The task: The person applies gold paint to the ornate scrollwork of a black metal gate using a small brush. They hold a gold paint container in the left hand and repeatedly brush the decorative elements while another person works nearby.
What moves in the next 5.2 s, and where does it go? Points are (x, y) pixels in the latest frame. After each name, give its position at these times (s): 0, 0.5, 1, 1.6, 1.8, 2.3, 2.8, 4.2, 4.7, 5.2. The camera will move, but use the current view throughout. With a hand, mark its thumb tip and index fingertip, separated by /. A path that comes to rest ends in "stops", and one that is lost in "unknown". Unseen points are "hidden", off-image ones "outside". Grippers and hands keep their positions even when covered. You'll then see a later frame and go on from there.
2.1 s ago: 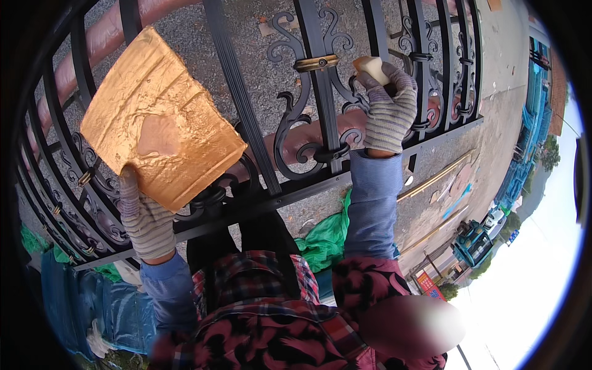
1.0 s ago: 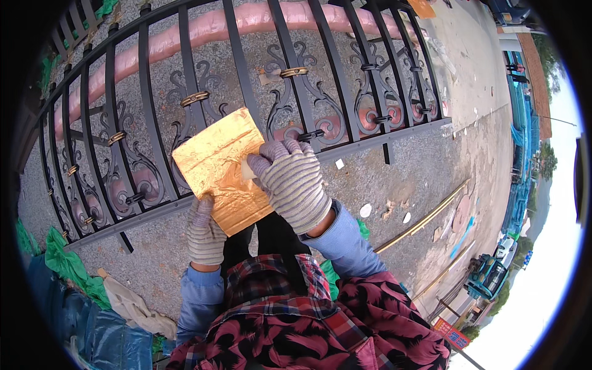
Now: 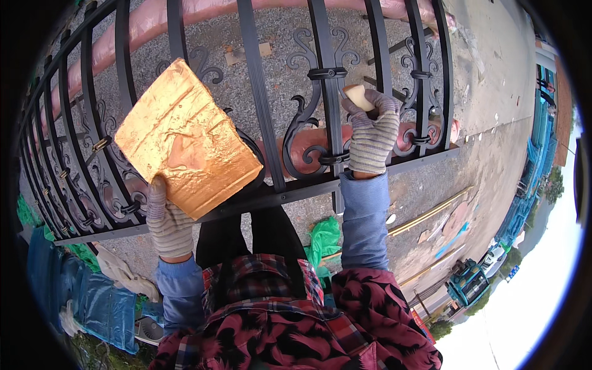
gold paint-covered cardboard palette: (187, 140) (187, 136) (195, 116) (189, 104) (188, 101) (187, 97) (190, 98) (198, 106) (193, 110) (190, 111)
small cream sponge brush: (358, 97) (348, 89) (325, 85) (326, 83) (319, 81) (337, 83) (346, 80) (342, 75) (338, 77) (334, 79)
left hand: (156, 185)/(167, 159) (156, 177)/(165, 154) (161, 151)/(170, 136) (153, 135)/(166, 125) (150, 132)/(164, 122) (146, 126)/(162, 115) (151, 125)/(164, 114) (160, 134)/(173, 123) (154, 139)/(168, 126) (153, 140)/(166, 126)
right hand: (345, 104)/(365, 94) (337, 96)/(352, 84) (317, 94)/(332, 83) (321, 92)/(335, 80) (317, 91)/(330, 79) (333, 92)/(346, 80) (338, 88)/(353, 78) (343, 84)/(350, 72) (329, 85)/(344, 73) (331, 87)/(347, 76)

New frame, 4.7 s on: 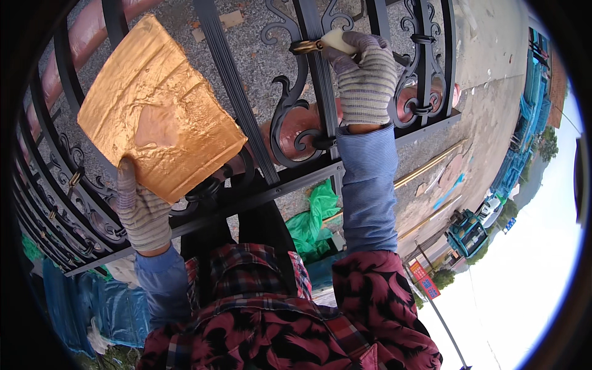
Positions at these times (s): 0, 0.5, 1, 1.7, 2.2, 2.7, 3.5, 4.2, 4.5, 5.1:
gold paint-covered cardboard palette: (160, 111) (156, 114) (154, 113) (157, 113) (158, 113) (163, 111) (148, 136) (117, 156) (148, 140) (139, 133)
small cream sponge brush: (337, 41) (330, 44) (346, 42) (336, 50) (342, 47) (355, 40) (453, 125) (429, 190) (422, 215) (442, 145)
right hand: (326, 52)/(343, 36) (328, 53)/(346, 39) (337, 51)/(352, 39) (328, 59)/(345, 44) (341, 57)/(353, 43) (344, 46)/(357, 32) (446, 131)/(462, 132) (425, 197)/(436, 193) (417, 219)/(428, 217) (432, 153)/(449, 149)

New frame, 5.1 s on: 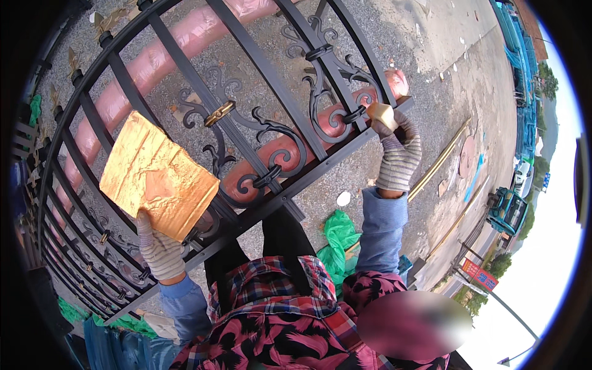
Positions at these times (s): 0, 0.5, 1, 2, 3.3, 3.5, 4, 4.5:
gold paint-covered cardboard palette: (156, 177) (164, 179) (168, 179) (166, 177) (178, 167) (180, 166) (190, 165) (186, 165)
small cream sponge brush: (381, 116) (296, 75) (295, 75) (298, 73) (299, 75) (304, 74) (203, 160) (249, 133)
left hand: (139, 216)/(147, 197) (146, 218)/(154, 200) (150, 219)/(158, 200) (149, 217)/(158, 199) (161, 205)/(169, 189) (165, 203)/(172, 186) (183, 197)/(186, 179) (175, 202)/(180, 184)
right hand: (375, 126)/(391, 116) (291, 87)/(302, 75) (294, 84)/(301, 72) (296, 82)/(304, 68) (295, 81)/(303, 70) (299, 80)/(307, 67) (209, 172)/(206, 152) (252, 149)/(253, 129)

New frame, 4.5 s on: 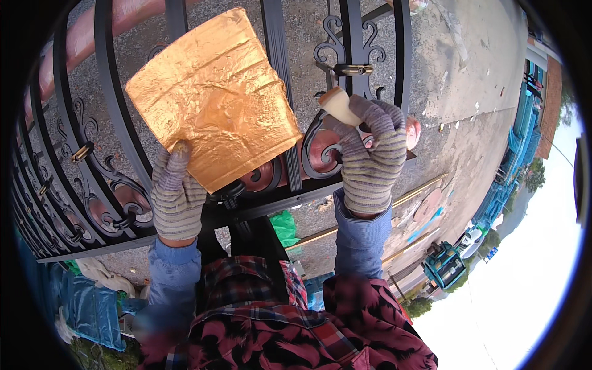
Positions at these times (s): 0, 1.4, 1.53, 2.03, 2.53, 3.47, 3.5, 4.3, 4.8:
gold paint-covered cardboard palette: (215, 100) (203, 97) (200, 98) (204, 100) (205, 101) (188, 112) stops
small cream sponge brush: (339, 105) (382, 78) (384, 74) (389, 72) (382, 76) (365, 76) (370, 80) (386, 74) (371, 71)
left hand: (179, 150)/(189, 123) (169, 145)/(172, 122) (167, 143)/(170, 121) (171, 145)/(173, 122) (171, 146)/(175, 125) (154, 161)/(163, 139) (154, 161)/(162, 139) (152, 160)/(156, 136) (158, 157)/(161, 134)
right hand: (329, 124)/(352, 104) (374, 84)/(388, 75) (377, 83)/(391, 75) (379, 77)/(393, 70) (380, 85)/(392, 77) (360, 84)/(369, 74) (362, 85)/(371, 74) (375, 79)/(388, 73) (366, 79)/(381, 67)

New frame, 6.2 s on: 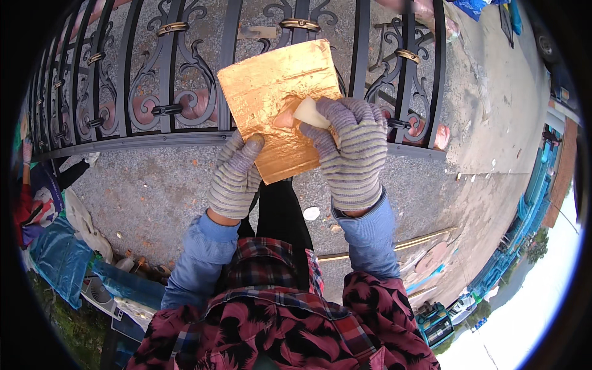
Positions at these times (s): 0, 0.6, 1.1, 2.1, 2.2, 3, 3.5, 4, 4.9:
gold paint-covered cardboard palette: (282, 108) (244, 114) (269, 112) (260, 115) (260, 115) (258, 113) (262, 112) (268, 111) (255, 112)
small cream sponge brush: (310, 112) (409, 148) (413, 139) (404, 130) (411, 132) (415, 131) (412, 125) (410, 126) (398, 125)
left hand: (256, 140)/(262, 119) (217, 151)/(223, 130) (245, 147)/(247, 130) (234, 148)/(238, 134) (234, 147)/(239, 133) (233, 144)/(235, 131) (237, 142)/(237, 129) (242, 138)/(244, 127) (229, 140)/(234, 130)
right hand: (309, 131)/(323, 103) (399, 157)/(417, 150) (403, 144)/(417, 140) (395, 135)/(409, 128) (404, 136)/(416, 130) (407, 136)/(418, 127) (408, 133)/(416, 123) (407, 137)/(415, 126) (392, 132)/(403, 125)

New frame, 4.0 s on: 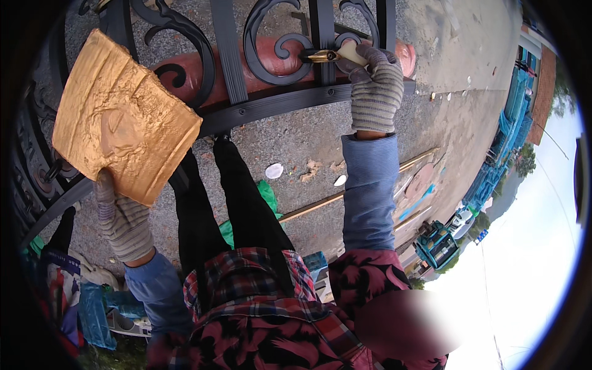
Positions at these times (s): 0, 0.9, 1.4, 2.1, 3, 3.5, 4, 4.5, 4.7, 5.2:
gold paint-covered cardboard palette: (124, 118) (114, 126) (117, 125) (124, 119) (133, 114) (127, 119) (121, 126) (107, 149) (107, 158) (97, 187)
small cream sponge brush: (351, 53) (328, 55) (316, 60) (361, 62) (358, 54) (357, 48) (329, 52) (377, 56) (343, 46) (349, 42)
left hand: (100, 180)/(109, 153) (93, 185)/(105, 159) (93, 188)/(106, 161) (100, 181)/(111, 154) (108, 178)/(119, 150) (101, 184)/(111, 154) (99, 189)/(109, 161) (97, 208)/(102, 181) (98, 215)/(104, 190) (98, 244)/(102, 216)
right hand: (350, 69)/(359, 51) (320, 69)/(337, 54) (310, 73)/(326, 54) (357, 70)/(374, 59) (348, 63)/(365, 47) (346, 54)/(363, 44) (325, 66)/(342, 49) (362, 59)/(384, 55) (336, 56)/(351, 45) (340, 51)/(357, 38)

